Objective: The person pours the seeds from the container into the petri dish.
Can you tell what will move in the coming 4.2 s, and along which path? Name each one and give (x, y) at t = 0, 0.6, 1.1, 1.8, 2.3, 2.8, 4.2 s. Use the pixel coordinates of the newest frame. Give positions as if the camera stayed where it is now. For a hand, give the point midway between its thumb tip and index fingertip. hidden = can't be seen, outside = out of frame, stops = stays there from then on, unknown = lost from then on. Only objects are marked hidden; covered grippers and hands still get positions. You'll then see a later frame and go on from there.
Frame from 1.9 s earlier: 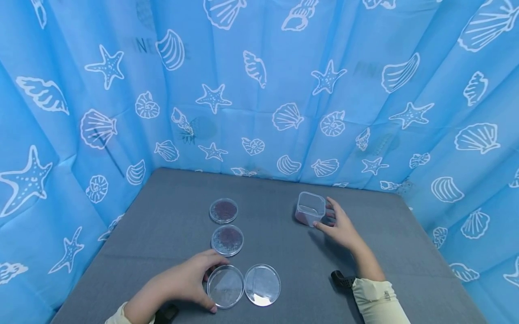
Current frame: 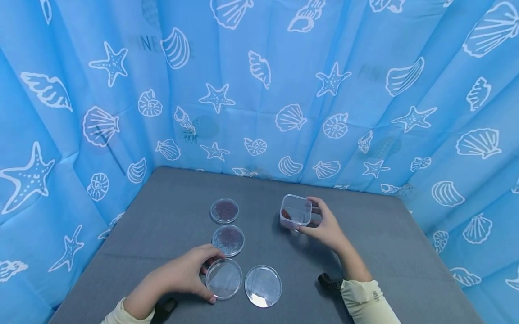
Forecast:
square clear plastic seed container: (295, 213) (273, 224) (256, 242) (249, 254) (246, 255) (241, 257) (238, 258)
right hand: (307, 213) (283, 224) (264, 241) (251, 254) (243, 260) (238, 261) (238, 261)

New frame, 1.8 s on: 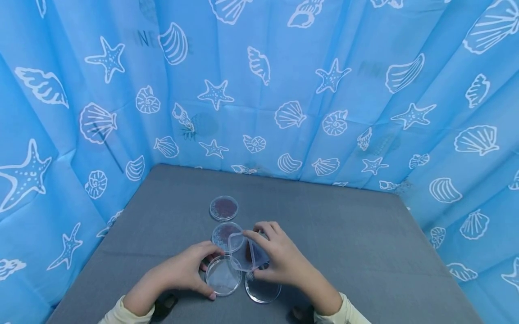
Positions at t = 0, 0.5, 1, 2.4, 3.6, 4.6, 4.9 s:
square clear plastic seed container: (249, 251) (246, 253) (241, 254) (237, 255) (281, 216) (299, 217) (300, 216)
right hand: (251, 252) (243, 257) (238, 258) (238, 258) (292, 216) (313, 213) (312, 211)

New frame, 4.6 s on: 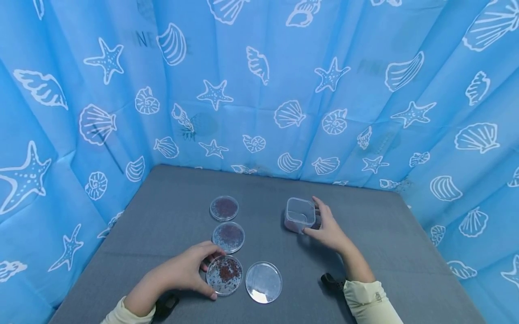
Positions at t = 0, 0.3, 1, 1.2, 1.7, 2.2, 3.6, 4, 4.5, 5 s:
clear petri dish lid: (264, 283) (264, 283) (264, 283) (264, 283) (261, 283) (259, 282) (257, 261) (249, 264) (238, 271) (230, 273)
right hand: (313, 212) (313, 211) (276, 277) (274, 278) (269, 282) (267, 278) (258, 259) (257, 263) (247, 273) (242, 277)

